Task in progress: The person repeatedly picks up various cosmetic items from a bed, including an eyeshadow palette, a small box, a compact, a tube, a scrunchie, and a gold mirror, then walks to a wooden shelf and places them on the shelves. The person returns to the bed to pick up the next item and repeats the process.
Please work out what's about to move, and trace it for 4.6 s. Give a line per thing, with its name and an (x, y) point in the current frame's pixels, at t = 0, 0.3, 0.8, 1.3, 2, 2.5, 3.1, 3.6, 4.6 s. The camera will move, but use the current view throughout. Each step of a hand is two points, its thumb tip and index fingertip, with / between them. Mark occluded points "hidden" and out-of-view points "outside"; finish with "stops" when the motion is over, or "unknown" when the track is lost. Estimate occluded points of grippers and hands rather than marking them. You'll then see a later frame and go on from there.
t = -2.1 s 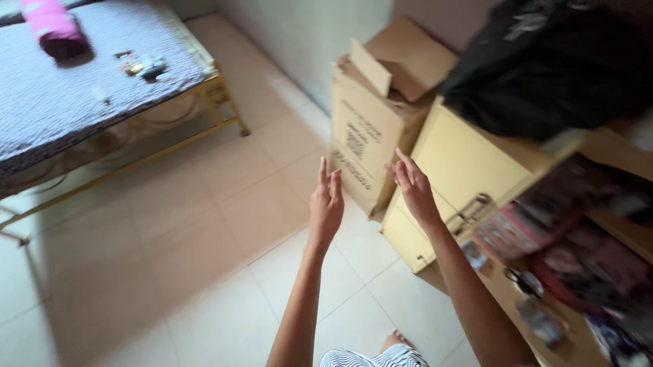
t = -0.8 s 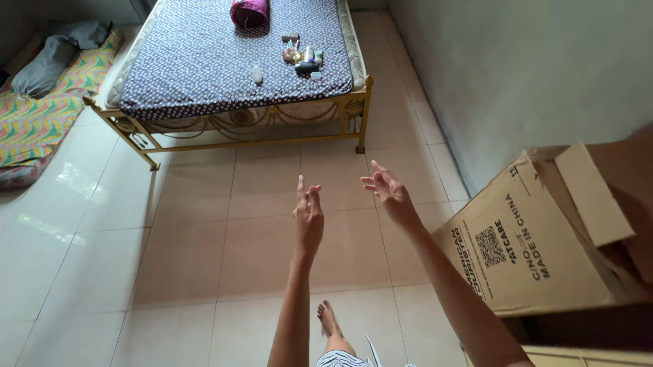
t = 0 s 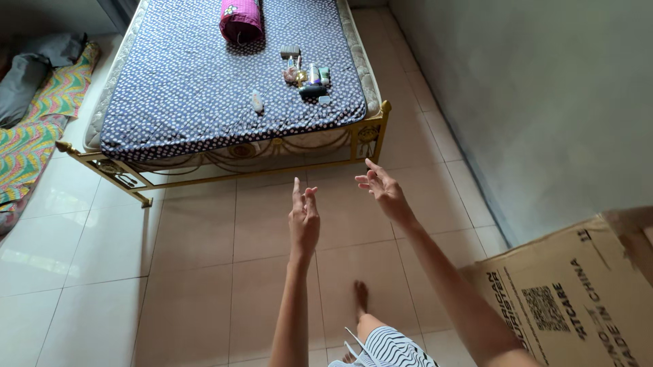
small clear plastic box: (324, 100) (324, 100) (324, 100) (324, 100) (324, 100) (324, 100) (333, 118) (330, 64) (387, 68)
left hand: (309, 191)/(294, 179) (304, 139)/(289, 133) (306, 91)/(293, 88) (295, 60)/(288, 60) (297, 55)/(294, 57) (313, 86)/(314, 91) (325, 113)/(327, 117) (322, 63)/(325, 64) (378, 63)/(388, 65)
right hand: (369, 175)/(368, 160) (358, 124)/(357, 114) (355, 77)/(352, 75) (340, 48)/(340, 51) (335, 55)/(335, 58) (341, 91)/(340, 93) (337, 116)/(337, 115) (335, 57)/(336, 56) (393, 66)/(397, 63)

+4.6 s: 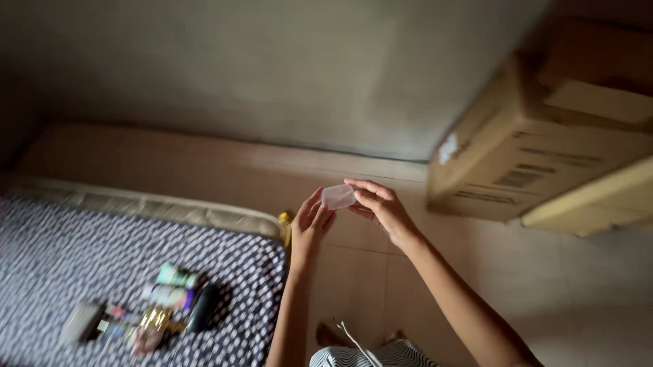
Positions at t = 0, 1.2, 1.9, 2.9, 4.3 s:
small clear plastic box: (338, 197) outside outside outside outside
left hand: (322, 205)/(322, 189) outside outside outside outside
right hand: (359, 192)/(346, 182) outside outside outside outside

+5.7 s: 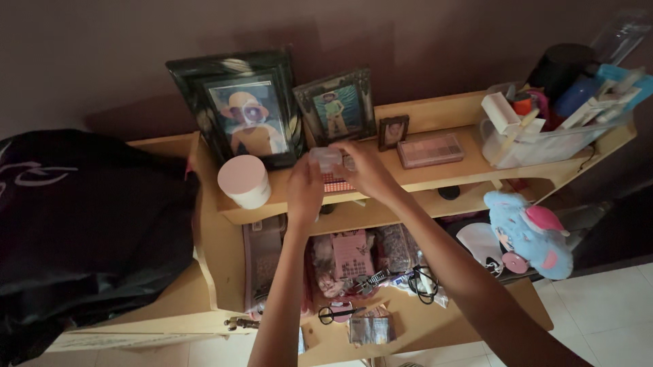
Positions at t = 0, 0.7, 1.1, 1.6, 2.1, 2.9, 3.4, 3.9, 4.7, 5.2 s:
small clear plastic box: (326, 158) (303, 143) (303, 143) hidden hidden hidden hidden hidden hidden hidden
left hand: (313, 159)/(317, 154) (254, 196)/(250, 182) (139, 313)/(139, 290) outside unknown
right hand: (331, 167)/(332, 145) (314, 163)/(304, 143) (219, 235)/(207, 222) outside outside unknown

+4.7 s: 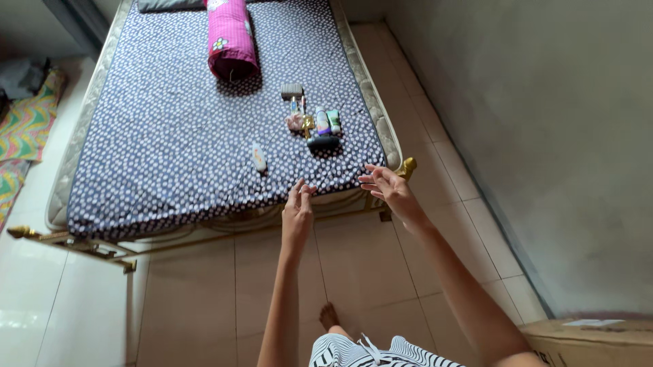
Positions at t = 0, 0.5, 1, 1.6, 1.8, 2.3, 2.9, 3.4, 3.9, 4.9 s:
glass perfume bottle with blue label: (294, 105) (294, 105) (294, 105) (294, 105) (294, 105) (294, 105) (301, 112) (296, 85) (299, 50) (361, 102)
left hand: (305, 188)/(302, 180) (292, 130)/(291, 127) (289, 91)/(289, 92) (275, 68)/(276, 73) (274, 72)/(276, 78) (286, 103)/(293, 109) (290, 106)/(299, 115) (281, 86)/(292, 95) (296, 64)/(302, 65) (361, 120)/(369, 125)
right hand: (375, 170)/(364, 167) (353, 118)/(348, 118) (340, 67)/(336, 75) (321, 53)/(318, 61) (315, 63)/(314, 70) (310, 101)/(310, 107) (301, 119)/(305, 117) (296, 91)/(296, 92) (300, 42)/(299, 53) (365, 92)/(370, 91)

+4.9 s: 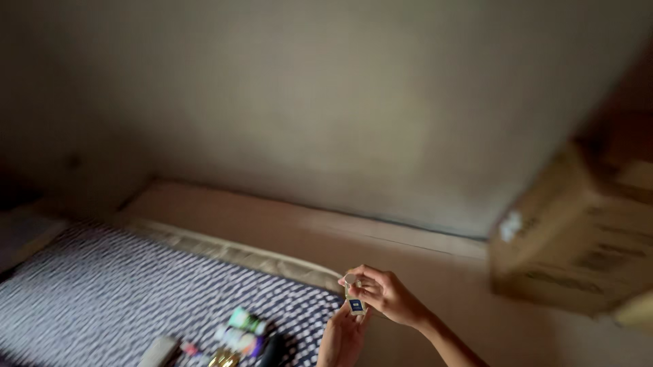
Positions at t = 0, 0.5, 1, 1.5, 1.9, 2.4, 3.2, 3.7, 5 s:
glass perfume bottle with blue label: (355, 302) (561, 299) outside outside outside hidden hidden hidden outside
left hand: (347, 302)/(358, 295) (532, 297)/(551, 297) outside outside outside outside unknown
right hand: (353, 292)/(347, 282) (563, 286)/(554, 275) outside outside outside unknown

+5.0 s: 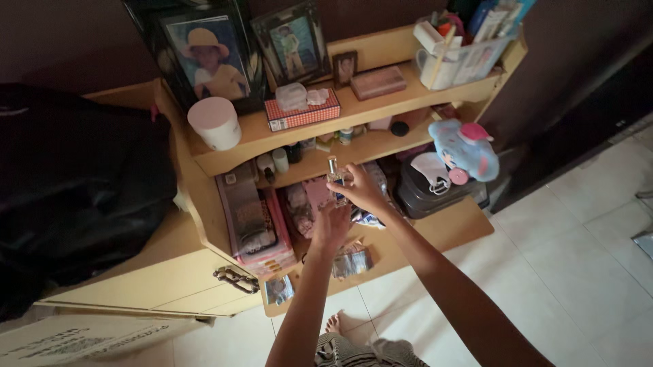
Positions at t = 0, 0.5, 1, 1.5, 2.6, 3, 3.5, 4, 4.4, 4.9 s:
glass perfume bottle with blue label: (336, 186) (331, 155) (324, 146) (316, 150) hidden hidden hidden hidden hidden hidden
left hand: (333, 207)/(340, 207) (327, 178)/(332, 171) (297, 158)/(313, 155) (292, 156)/(305, 148) (242, 200)/(246, 182) outside outside unknown
right hand: (329, 185)/(335, 167) (324, 156)/(332, 141) (318, 146)/(321, 133) (319, 149)/(320, 145) (300, 143)/(281, 152) (258, 243)/(224, 247) outside unknown

